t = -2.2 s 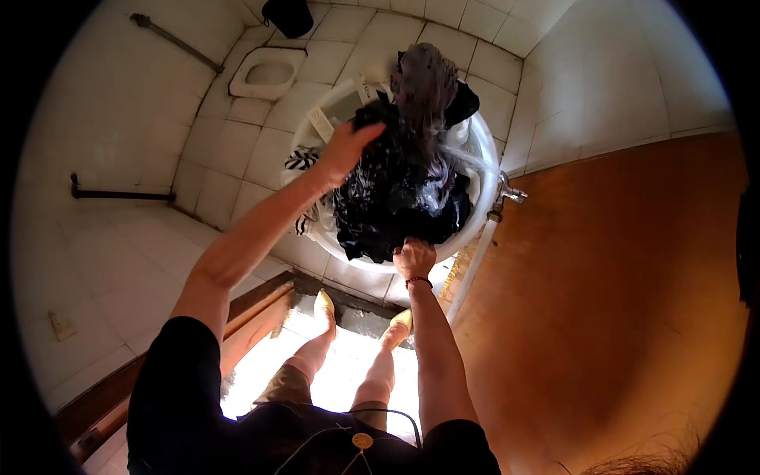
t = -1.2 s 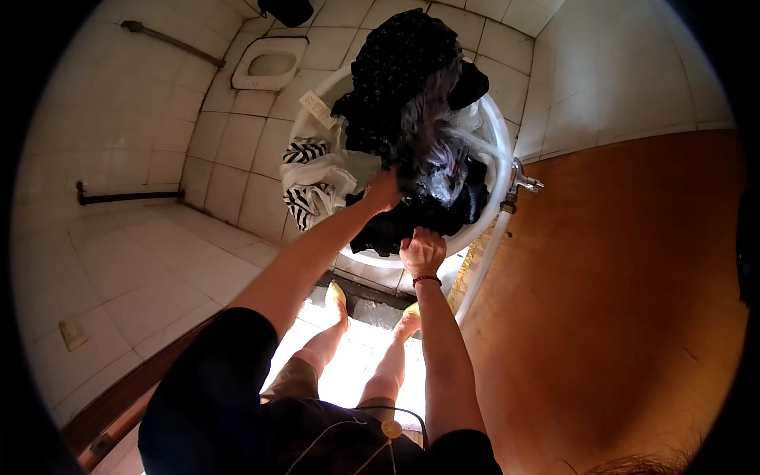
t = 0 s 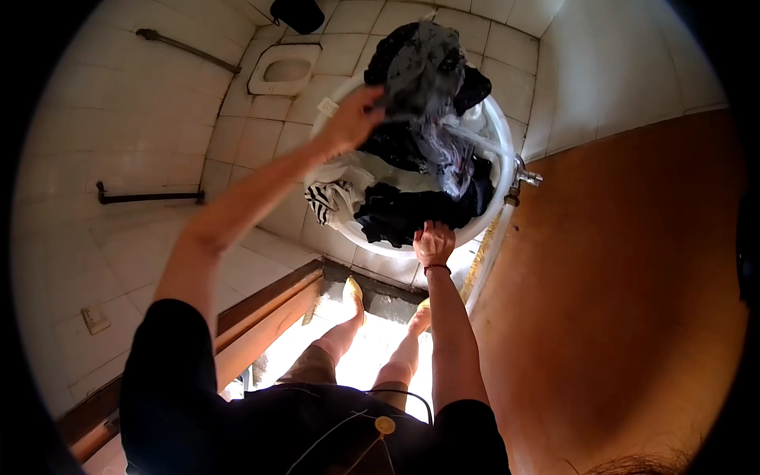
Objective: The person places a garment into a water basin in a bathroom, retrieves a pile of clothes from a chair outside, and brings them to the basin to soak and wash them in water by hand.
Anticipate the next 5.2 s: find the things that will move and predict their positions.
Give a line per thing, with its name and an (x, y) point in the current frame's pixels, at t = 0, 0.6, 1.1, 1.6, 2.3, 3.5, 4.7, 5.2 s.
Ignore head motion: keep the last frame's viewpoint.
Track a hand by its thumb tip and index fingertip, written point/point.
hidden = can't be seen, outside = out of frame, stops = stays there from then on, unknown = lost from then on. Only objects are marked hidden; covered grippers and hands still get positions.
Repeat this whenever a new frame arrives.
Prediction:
gray star-print garment: (424, 71) (422, 88) stops
black wet garment: (398, 214) (402, 202) (411, 201) (389, 181) (391, 189) (391, 189) (389, 194) (463, 97)
small black garment: (475, 192) (475, 192) (475, 192) (475, 192) (455, 203) (479, 89) hidden (499, 117)
left hand: (384, 115)/(385, 90) (409, 214)/(411, 204) (373, 172)/(395, 176) (414, 224)/(419, 195) (422, 222)/(426, 203) (448, 111)/(441, 104) (387, 179)/(390, 164) (445, 126)/(440, 80)
right hand: (423, 231)/(428, 227) (420, 227)/(436, 211) (424, 223)/(445, 208) (423, 230)/(432, 222) (426, 225)/(445, 211) (426, 225)/(443, 211) (429, 228)/(433, 222) (428, 230)/(433, 226)

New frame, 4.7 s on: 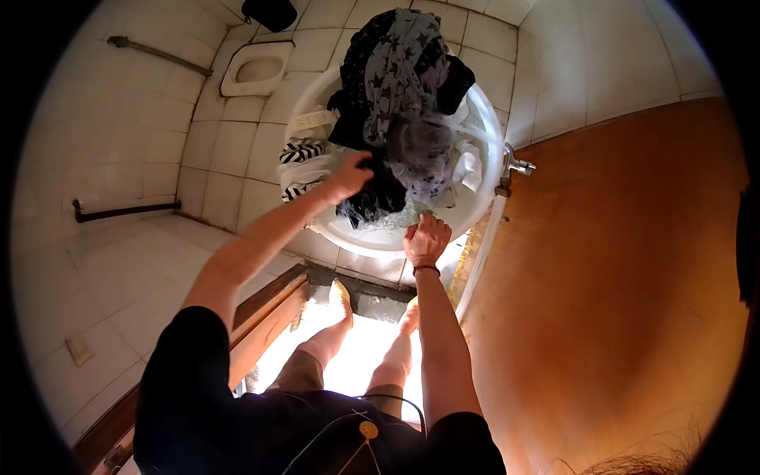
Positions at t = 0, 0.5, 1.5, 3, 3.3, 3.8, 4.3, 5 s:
gray star-print garment: (400, 69) (400, 69) (400, 69) (435, 26) (432, 28) (431, 22) (415, 24) hidden
black wet garment: (374, 192) (454, 82) (426, 143) (400, 168) stops
small black garment: hidden (481, 106) (481, 106) (481, 106) (471, 112) (481, 81) outside (364, 50)
black-and-white striped shirt: (304, 169) (304, 169) (304, 169) (304, 169) (304, 169) (304, 169) (304, 169) (255, 155)
left hand: (371, 175)/(373, 159) (435, 114)/(428, 65) (423, 145)/(428, 113) (415, 71)/(429, 33) (412, 72)/(428, 33) (418, 69)/(425, 36) (410, 71)/(413, 37) (323, 180)/(321, 163)
right hand: (418, 225)/(422, 218) (416, 227)/(422, 222) (412, 226)/(419, 215) (478, 142)/(482, 136) (468, 142)/(475, 136) (493, 97)/(493, 99) unknown

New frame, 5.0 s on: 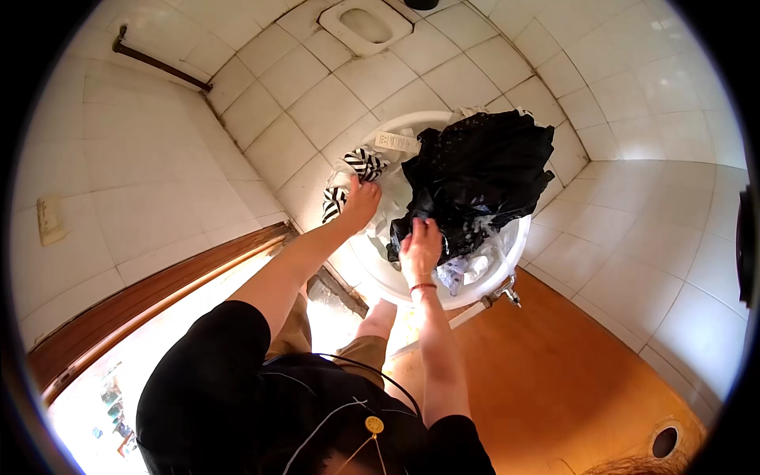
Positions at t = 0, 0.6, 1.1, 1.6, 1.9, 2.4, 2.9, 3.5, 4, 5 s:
black-and-white striped shirt: (354, 184) (320, 226) (287, 385) (370, 462) outside outside outside (334, 369) (346, 303) outside
left hand: (369, 202)/(377, 187) (361, 226)/(362, 217) outside/(322, 466) (409, 278)/(452, 233) outside/(533, 460) outside outside/(420, 446) (290, 420)/(301, 414) outside (418, 413)/(426, 380)
right hand: (411, 237)/(417, 222) (374, 281)/(392, 266) (363, 395)/(388, 375) unknown

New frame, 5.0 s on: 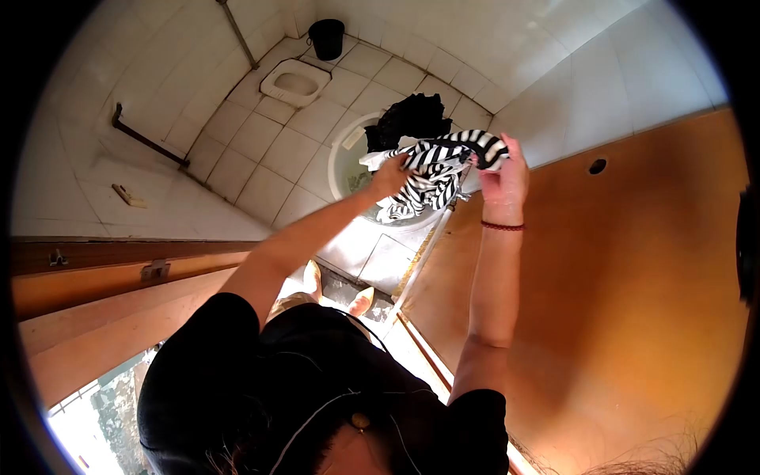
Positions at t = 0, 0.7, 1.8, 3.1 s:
black-and-white striped shirt: (430, 172) (406, 148) (382, 185) (397, 119)
left hand: (413, 166)/(408, 155) (454, 90)/(460, 78) (363, 191)/(365, 179) (367, 40)/(365, 37)
right hand: (502, 136)/(497, 142) (431, 127)/(454, 109) (384, 200)/(387, 182) (477, 99)/(478, 101)

